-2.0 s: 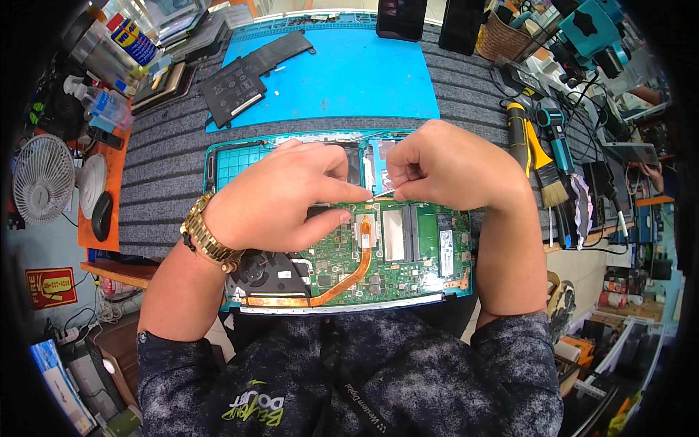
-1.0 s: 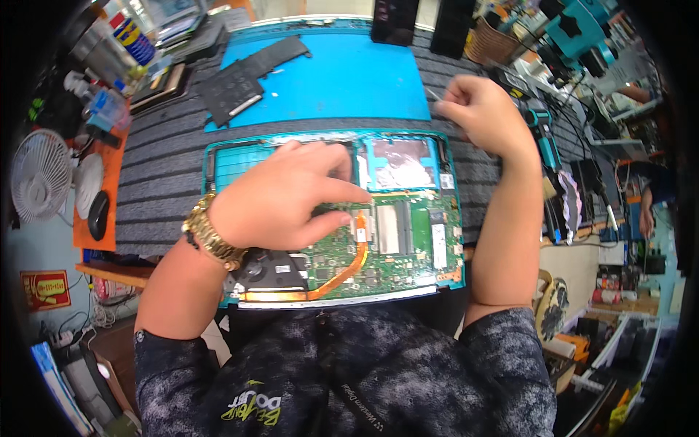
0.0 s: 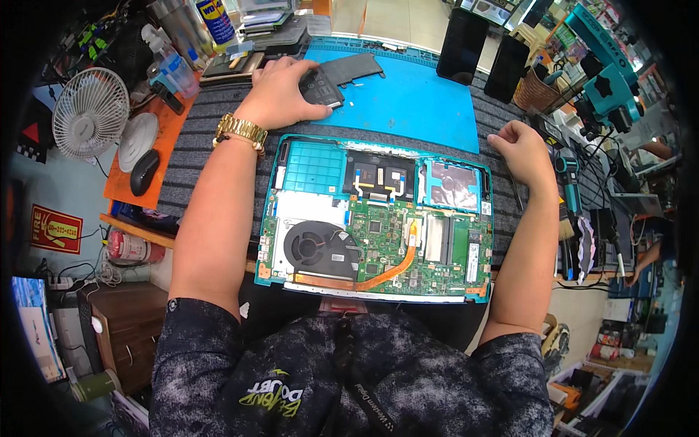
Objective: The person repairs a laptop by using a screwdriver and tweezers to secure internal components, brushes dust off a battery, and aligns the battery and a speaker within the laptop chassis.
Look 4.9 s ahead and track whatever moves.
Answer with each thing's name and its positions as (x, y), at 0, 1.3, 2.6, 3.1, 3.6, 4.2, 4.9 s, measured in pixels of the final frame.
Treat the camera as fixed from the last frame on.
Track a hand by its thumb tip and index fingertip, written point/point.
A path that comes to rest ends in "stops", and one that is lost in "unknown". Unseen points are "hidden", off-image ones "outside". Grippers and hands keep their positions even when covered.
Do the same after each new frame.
black laptop battery: (330, 81) (347, 176) (338, 176) stops
yellow and black electric screwdriver: hidden hidden hidden hidden (538, 168) (563, 160) (540, 133)
left hand: (325, 114)/(314, 69) (300, 220)/(321, 158) (294, 203)/(309, 160) (278, 204)/(279, 167) (231, 85)/(228, 85) (274, 85)/(275, 82) (279, 87)/(275, 88)
right hand: (495, 140)/(506, 142) (485, 130)/(495, 127) (487, 132)/(495, 130) (532, 120)/(541, 120) (532, 180)/(547, 180) (577, 149)/(561, 152) (559, 120)/(539, 116)

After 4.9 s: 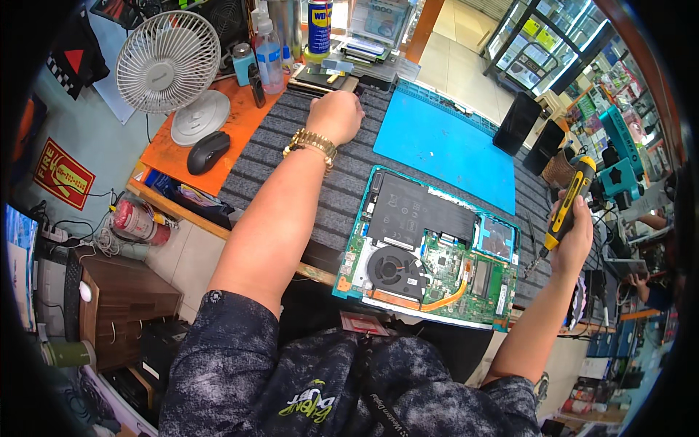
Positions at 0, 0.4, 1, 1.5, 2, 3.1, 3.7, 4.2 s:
yellow and black electric screwdriver: (567, 208) (567, 213) (560, 222) (557, 219) (557, 219) (558, 217) (583, 196) (544, 169)
left hand: (363, 115)/(357, 115) (361, 107)/(355, 110) (330, 59)/(322, 68) (310, 71)/(305, 80) (326, 107)/(320, 104) (364, 118)/(361, 114) (404, 120)/(400, 114) (446, 160)/(444, 170)
right hand: (581, 199)/(566, 194) (585, 202)/(565, 199) (579, 209)/(561, 209) (577, 205)/(560, 206) (576, 205)/(559, 206) (577, 204)/(560, 204) (603, 184)/(586, 179) (553, 141)/(544, 146)

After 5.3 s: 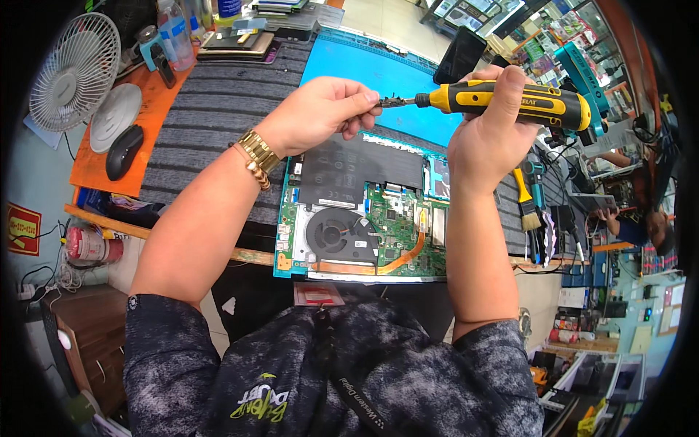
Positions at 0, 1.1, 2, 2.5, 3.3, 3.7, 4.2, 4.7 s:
yellow and black electric screwdriver: (500, 102) (448, 134) (446, 136) (471, 131) (522, 122) (519, 122) (523, 142) (497, 159)
left hand: (377, 95)/(377, 117) (347, 63)/(347, 78) (277, 68)/(273, 63) (289, 67)/(283, 65) (387, 108)/(387, 124) (388, 109)/(386, 130) (365, 76)/(374, 96) (353, 74)/(354, 83)
right hand: (508, 70)/(495, 78) (400, 129)/(420, 124) (402, 132)/(423, 127) (443, 116)/(451, 113) (543, 92)/(527, 91) (537, 93)/(526, 92) (512, 116)/(517, 117) (474, 146)/(483, 148)

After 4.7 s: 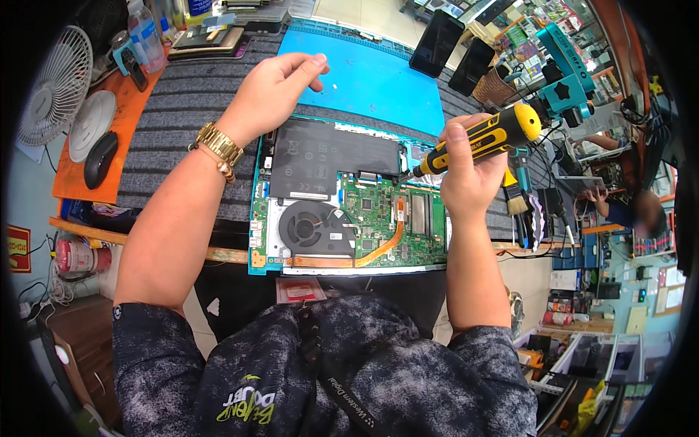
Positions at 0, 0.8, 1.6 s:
yellow and black electric screwdriver: (476, 141) (473, 144) (501, 135)
left hand: (321, 62)/(325, 71) (243, 57)/(241, 55) (249, 67)/(242, 67)
right hand: (450, 128)/(460, 130) (447, 131)/(458, 132) (491, 114)/(496, 114)

